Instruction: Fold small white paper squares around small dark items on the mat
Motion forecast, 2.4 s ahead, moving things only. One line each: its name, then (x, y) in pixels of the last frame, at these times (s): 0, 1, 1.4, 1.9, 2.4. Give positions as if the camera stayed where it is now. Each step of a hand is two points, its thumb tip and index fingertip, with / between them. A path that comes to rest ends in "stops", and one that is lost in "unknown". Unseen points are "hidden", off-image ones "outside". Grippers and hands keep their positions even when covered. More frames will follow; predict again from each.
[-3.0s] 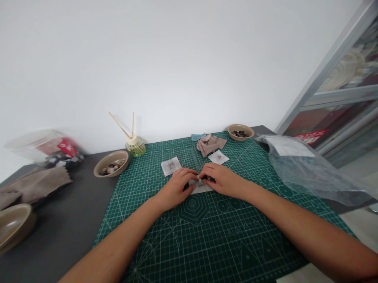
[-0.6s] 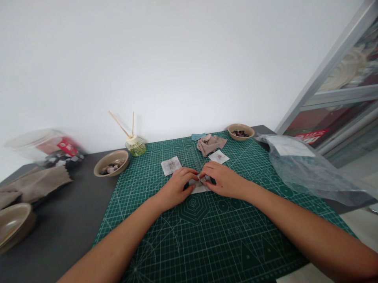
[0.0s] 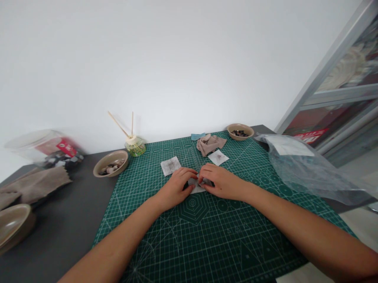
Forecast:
right hand: (203, 184)/(200, 185) (204, 185)/(200, 186) (204, 184)/(200, 185) (202, 179)/(200, 177) (206, 183)/(200, 182)

